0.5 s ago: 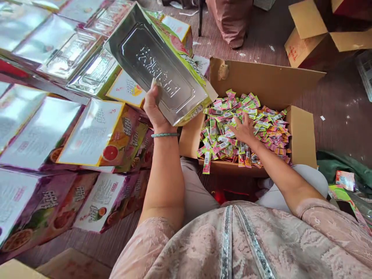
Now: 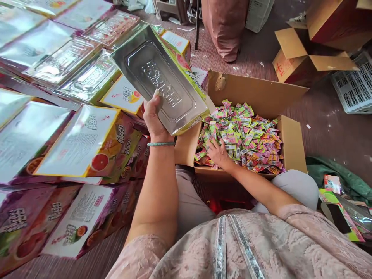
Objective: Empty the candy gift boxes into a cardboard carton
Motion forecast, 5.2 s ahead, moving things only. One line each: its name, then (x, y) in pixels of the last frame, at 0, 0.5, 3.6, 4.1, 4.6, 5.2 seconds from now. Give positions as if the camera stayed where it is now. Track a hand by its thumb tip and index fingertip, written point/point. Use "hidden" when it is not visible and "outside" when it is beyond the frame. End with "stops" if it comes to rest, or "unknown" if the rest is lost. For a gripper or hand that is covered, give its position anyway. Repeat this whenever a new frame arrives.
green and pink guava candy box: (162, 80) (174, 88) hidden hidden hidden hidden
pink and yellow grapefruit candy box: (88, 143) (88, 143) (88, 143) (88, 143) (88, 143) (136, 156)
left hand: (158, 101)/(156, 92) (163, 96)/(167, 94) (127, 209)/(93, 213) (120, 217)/(102, 217) (123, 208)/(96, 213) (119, 207)/(91, 205)
right hand: (208, 155)/(207, 153) (205, 149)/(205, 138) unknown

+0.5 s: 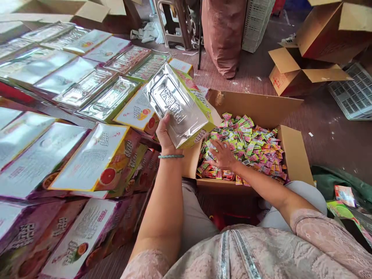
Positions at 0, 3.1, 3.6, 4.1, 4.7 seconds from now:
pink and yellow grapefruit candy box: (98, 158) (98, 158) (98, 158) (98, 158) (141, 170)
left hand: (168, 114)/(172, 112) (130, 224)/(97, 229) (122, 233)/(105, 233) (126, 223)/(99, 228) (122, 222)/(96, 221)

